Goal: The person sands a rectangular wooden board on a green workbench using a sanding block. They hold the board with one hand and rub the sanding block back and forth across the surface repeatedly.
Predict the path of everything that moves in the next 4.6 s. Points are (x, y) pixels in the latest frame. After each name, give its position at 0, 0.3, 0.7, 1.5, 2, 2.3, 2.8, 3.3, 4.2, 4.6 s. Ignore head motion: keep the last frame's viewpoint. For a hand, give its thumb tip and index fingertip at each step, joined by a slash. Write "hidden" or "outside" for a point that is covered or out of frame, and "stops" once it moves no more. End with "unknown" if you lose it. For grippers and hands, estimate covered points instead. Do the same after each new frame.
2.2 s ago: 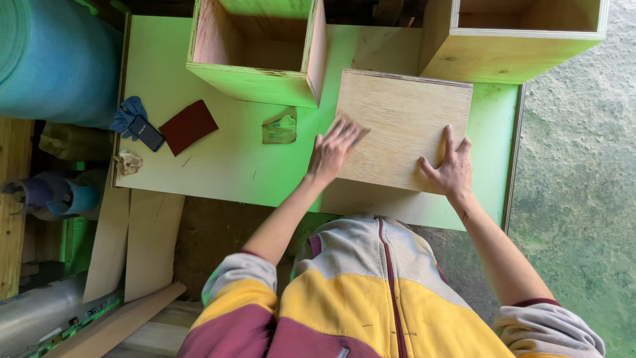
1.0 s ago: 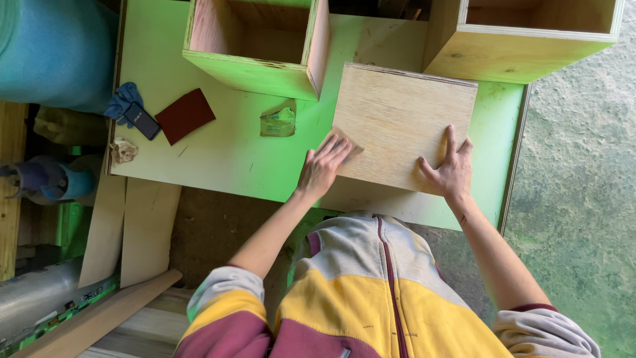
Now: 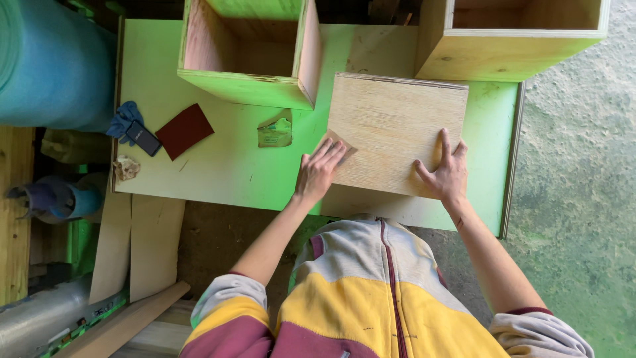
worn tan piece of sandpaper: (335, 150) (336, 91) (334, 135) (337, 111) (326, 151) (333, 116) (326, 164) (343, 105) (354, 103) (343, 129)
left hand: (336, 161)/(348, 147) (352, 97)/(356, 83) (346, 148)/(350, 135) (351, 122)/(354, 108) (336, 164)/(341, 148) (343, 123)/(349, 108) (334, 176)/(341, 162) (356, 114)/(358, 99) (366, 112)/(372, 97) (353, 141)/(359, 125)

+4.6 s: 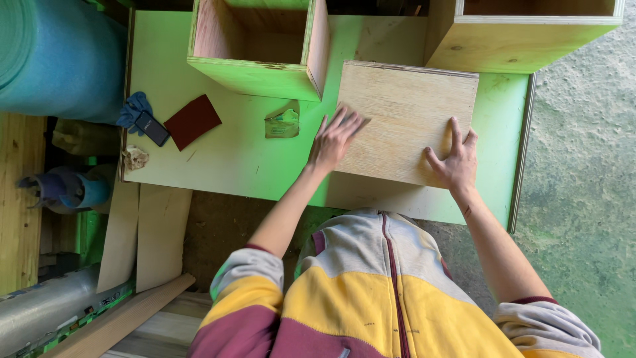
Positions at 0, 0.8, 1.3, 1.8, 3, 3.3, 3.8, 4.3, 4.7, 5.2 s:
worn tan piece of sandpaper: (347, 121) (354, 76) (349, 128) (360, 74) (359, 114) (354, 139) (365, 75) (355, 143) (381, 78) (364, 122)
left hand: (357, 134)/(363, 118) (365, 82)/(369, 66) (356, 141)/(364, 124) (376, 81)/(381, 64) (359, 124)/(375, 108) (364, 144)/(374, 127) (369, 81)/(385, 63) (361, 149)/(376, 135) (378, 82)/(402, 63) (371, 130)/(385, 114)

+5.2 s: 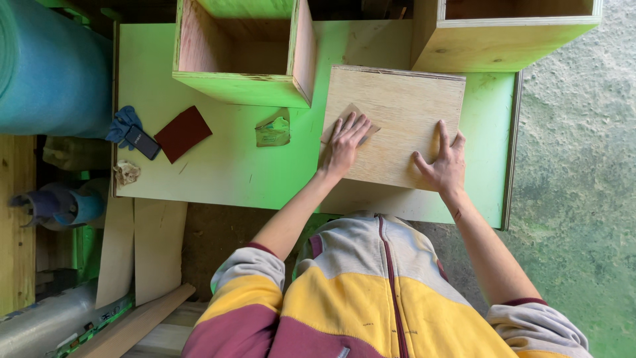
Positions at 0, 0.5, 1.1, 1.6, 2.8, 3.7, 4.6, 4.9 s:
worn tan piece of sandpaper: (351, 129) (371, 72) (347, 148) (357, 79) (363, 97) (355, 74) (359, 109) (364, 85)
left hand: (359, 137)/(371, 121) (379, 74)/(393, 59) (354, 153)/(367, 137) (363, 85)/(377, 64) (370, 106)/(385, 85) (377, 76)/(379, 62) (368, 111)/(383, 99) (373, 93)/(389, 79)

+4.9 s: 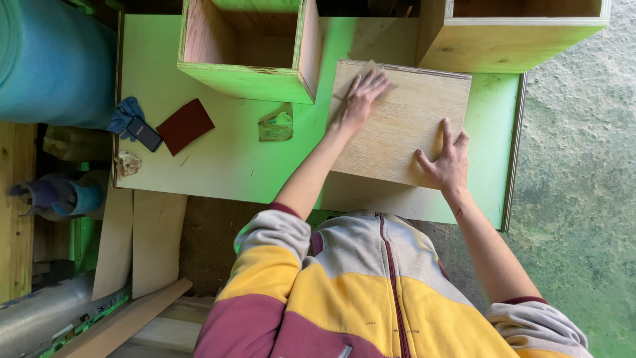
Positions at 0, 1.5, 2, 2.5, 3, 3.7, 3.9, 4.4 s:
worn tan piece of sandpaper: (367, 86) (370, 150) (371, 158) (414, 132) (421, 132) stops
left hand: (375, 94)/(392, 80) (380, 162)/(380, 149) (344, 167)/(351, 139) (310, 188)/(311, 171) (353, 136)/(348, 122) (362, 130)/(345, 102) (362, 134)/(347, 104) (361, 138)/(347, 108)
right hand: (417, 153)/(447, 117) (383, 173)/(373, 149) (381, 178)/(364, 155) (427, 150)/(406, 138) (389, 152)/(414, 116) (388, 150)/(408, 118) (400, 143)/(407, 119) (409, 140)/(410, 132)

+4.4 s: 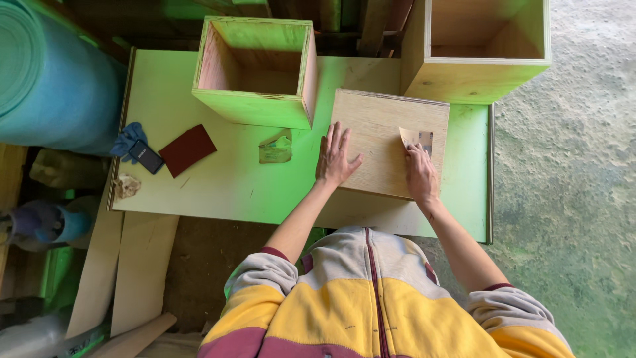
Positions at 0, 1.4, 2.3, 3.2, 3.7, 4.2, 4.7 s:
worn tan piece of sandpaper: (416, 147) (416, 164) (408, 144) (413, 165) (410, 105) (414, 169) (393, 119)
left hand: (364, 155)/(350, 129) (363, 155)/(352, 130) (357, 142)/(331, 119) (359, 146)/(350, 120) (361, 145)/(351, 120) (357, 145)/(352, 122) (356, 143)/(351, 120)
right hand: (407, 156)/(407, 150) (399, 172)/(399, 149) (391, 156)/(390, 131) (391, 179)/(386, 154) (384, 109)/(389, 86) (397, 182)/(390, 159) (371, 127)/(362, 105)

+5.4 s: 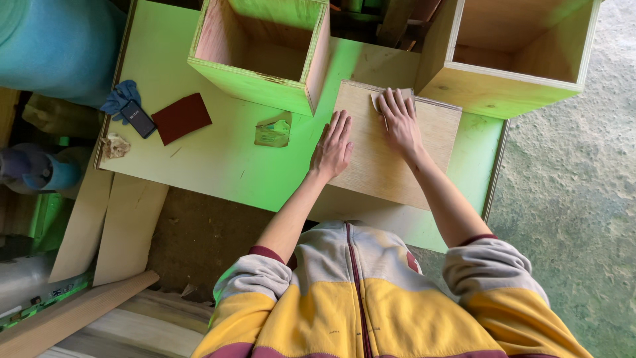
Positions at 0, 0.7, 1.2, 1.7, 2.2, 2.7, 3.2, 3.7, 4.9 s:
worn tan piece of sandpaper: (395, 108) (393, 150) (394, 151) (397, 114) (402, 172) (405, 106) (410, 172) (413, 118) (399, 171)
right hand: (379, 117)/(378, 94) (379, 163)/(375, 139) (380, 166)/(374, 143) (381, 125)/(380, 101) (384, 190)/(377, 165) (384, 108)/(386, 86) (395, 184)/(396, 160) (386, 116)/(393, 91) (373, 176)/(376, 152)

